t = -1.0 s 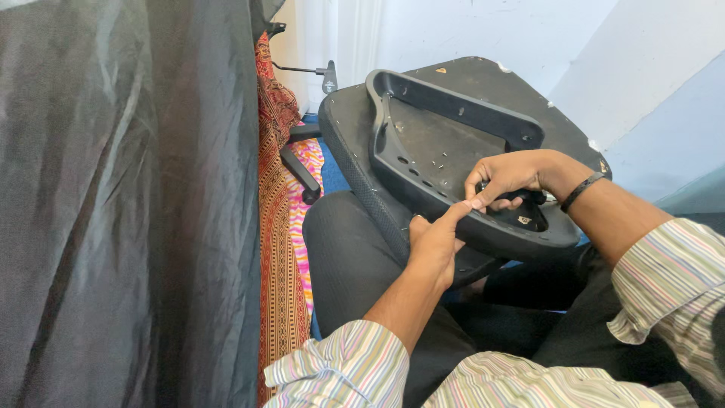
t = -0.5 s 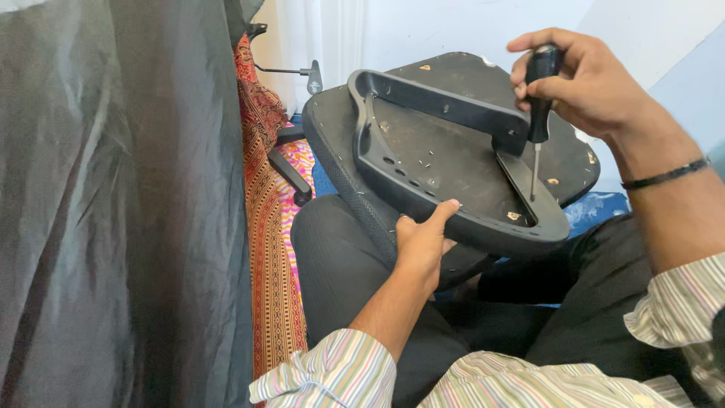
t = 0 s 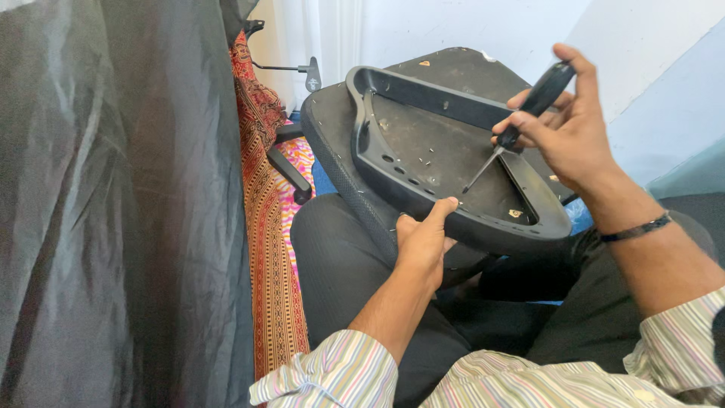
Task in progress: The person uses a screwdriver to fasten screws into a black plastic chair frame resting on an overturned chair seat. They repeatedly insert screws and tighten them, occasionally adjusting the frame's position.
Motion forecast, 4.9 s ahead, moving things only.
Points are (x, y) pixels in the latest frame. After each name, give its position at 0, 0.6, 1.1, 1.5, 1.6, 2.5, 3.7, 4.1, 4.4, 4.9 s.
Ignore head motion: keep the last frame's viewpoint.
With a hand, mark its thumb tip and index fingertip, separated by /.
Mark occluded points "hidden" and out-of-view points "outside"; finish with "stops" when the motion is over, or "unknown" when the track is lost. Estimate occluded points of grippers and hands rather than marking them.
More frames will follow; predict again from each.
black-handled screwdriver: (522, 122) (519, 119) (509, 121) (496, 119) (495, 119) (496, 120) (491, 122) (494, 123) (502, 123) (500, 122)
right hand: (516, 119)/(556, 52) (517, 110)/(556, 41) (529, 106)/(544, 46) (493, 101)/(513, 35) (507, 95)/(515, 45) (528, 75)/(519, 47) (514, 91)/(511, 51) (510, 91)/(518, 50) (507, 92)/(533, 50) (521, 93)/(531, 47)

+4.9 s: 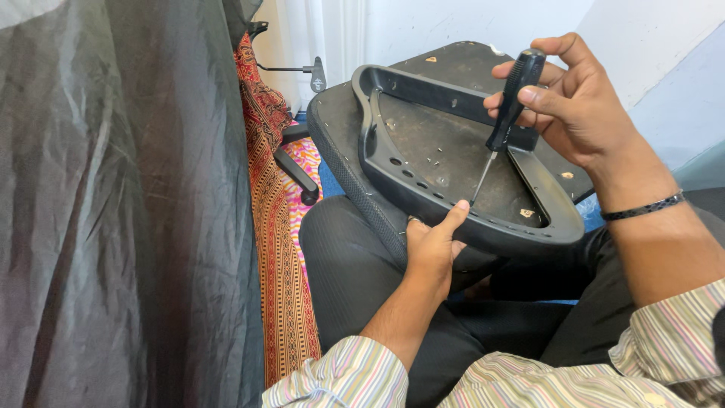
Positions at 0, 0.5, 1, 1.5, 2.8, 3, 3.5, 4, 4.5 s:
right hand: (525, 94)/(535, 47) (509, 96)/(516, 50) (520, 90)/(525, 47) (533, 92)/(523, 48) (522, 93)/(522, 49) (522, 95)/(521, 47) (520, 91)/(530, 52) (536, 95)/(540, 49) (511, 104)/(515, 45)

